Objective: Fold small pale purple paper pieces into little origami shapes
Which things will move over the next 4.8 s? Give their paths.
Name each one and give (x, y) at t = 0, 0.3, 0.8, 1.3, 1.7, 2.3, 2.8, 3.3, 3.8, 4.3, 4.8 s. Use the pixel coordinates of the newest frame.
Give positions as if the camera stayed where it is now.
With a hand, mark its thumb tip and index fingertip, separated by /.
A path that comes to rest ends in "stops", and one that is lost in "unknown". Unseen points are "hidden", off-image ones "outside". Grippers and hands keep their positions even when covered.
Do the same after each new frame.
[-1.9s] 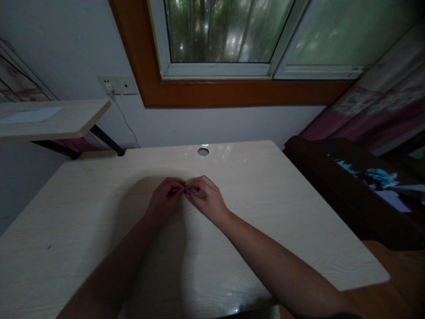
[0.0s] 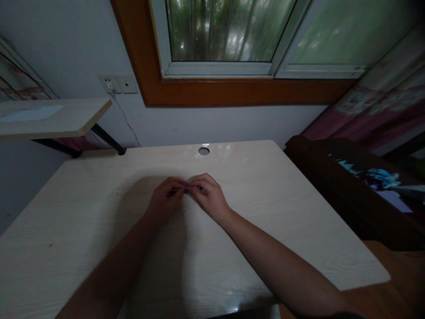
right hand: (190, 189)/(188, 188) (190, 189)/(188, 186) (192, 189)/(190, 188) (191, 189)/(191, 187) (190, 191)/(191, 187) (190, 190)/(191, 182) (190, 189)/(191, 183) (195, 184)/(199, 176) (197, 183)/(201, 175) (191, 187)/(194, 182) (192, 186)/(197, 180)

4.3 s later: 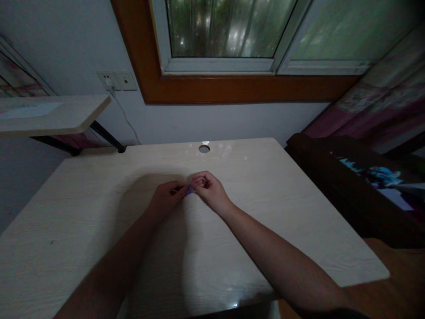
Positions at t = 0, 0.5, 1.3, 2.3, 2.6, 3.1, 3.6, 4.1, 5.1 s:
left hand: (188, 189)/(189, 190) (187, 187)/(188, 191) (184, 186)/(182, 184) (186, 188)/(186, 187) (184, 187)/(184, 189) (186, 189)/(186, 190) (180, 184)/(179, 185) (185, 188)/(185, 189) (183, 184)/(183, 185)
right hand: (192, 185)/(194, 180) (192, 184)/(198, 177) (196, 181)/(199, 176) (191, 186)/(190, 186) (190, 187)/(190, 188) (189, 188)/(190, 188) (192, 186)/(191, 187) (191, 188)/(190, 188) (191, 185)/(191, 184)

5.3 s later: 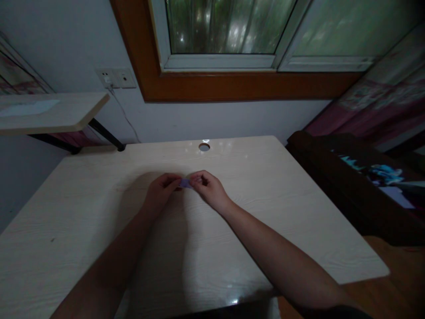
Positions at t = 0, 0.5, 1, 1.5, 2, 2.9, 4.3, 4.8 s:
left hand: (181, 180)/(180, 179) (178, 180)/(180, 176) (185, 185)/(185, 184) (185, 183)/(185, 184) (185, 186)/(184, 188) (183, 185)/(183, 189) (181, 185)/(179, 179) (183, 185)/(183, 180)
right hand: (191, 182)/(191, 180) (191, 183)/(191, 178) (189, 187)/(189, 178) (193, 181)/(198, 173) (193, 180)/(198, 175) (189, 185)/(192, 179) (186, 191)/(189, 181) (193, 185)/(192, 180)

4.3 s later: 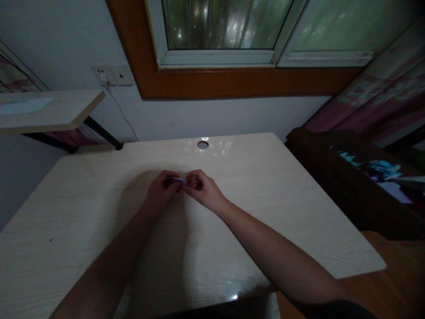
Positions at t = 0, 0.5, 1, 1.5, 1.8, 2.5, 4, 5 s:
small pale purple folded paper: (181, 181) (184, 181) (184, 181) (185, 182) (186, 182) (187, 181) (189, 181) (185, 181)
left hand: (179, 183)/(178, 177) (181, 183)/(181, 178) (182, 183)/(182, 178) (183, 185)/(184, 181) (183, 184)/(183, 182) (183, 182)/(182, 184) (187, 186)/(187, 185) (184, 183)/(184, 176)
right hand: (184, 189)/(187, 179) (191, 183)/(190, 178) (193, 182)/(191, 180) (192, 184)/(191, 179) (193, 183)/(193, 173) (194, 179)/(199, 170) (188, 185)/(191, 177) (190, 181)/(193, 173)

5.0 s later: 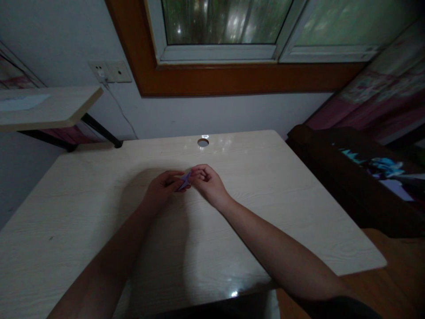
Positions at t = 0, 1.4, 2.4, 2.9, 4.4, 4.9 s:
small pale purple folded paper: (185, 179) (190, 188) (185, 180) stops
left hand: (184, 181)/(183, 174) (188, 189)/(184, 183) (184, 184)/(180, 178) (183, 182)/(181, 179) (183, 185)/(182, 180) (181, 182)/(178, 181)
right hand: (190, 179)/(193, 171) (188, 182)/(195, 176) (190, 182)/(185, 180) (187, 183)/(187, 184) (189, 181)/(189, 179) (189, 182)/(187, 176)

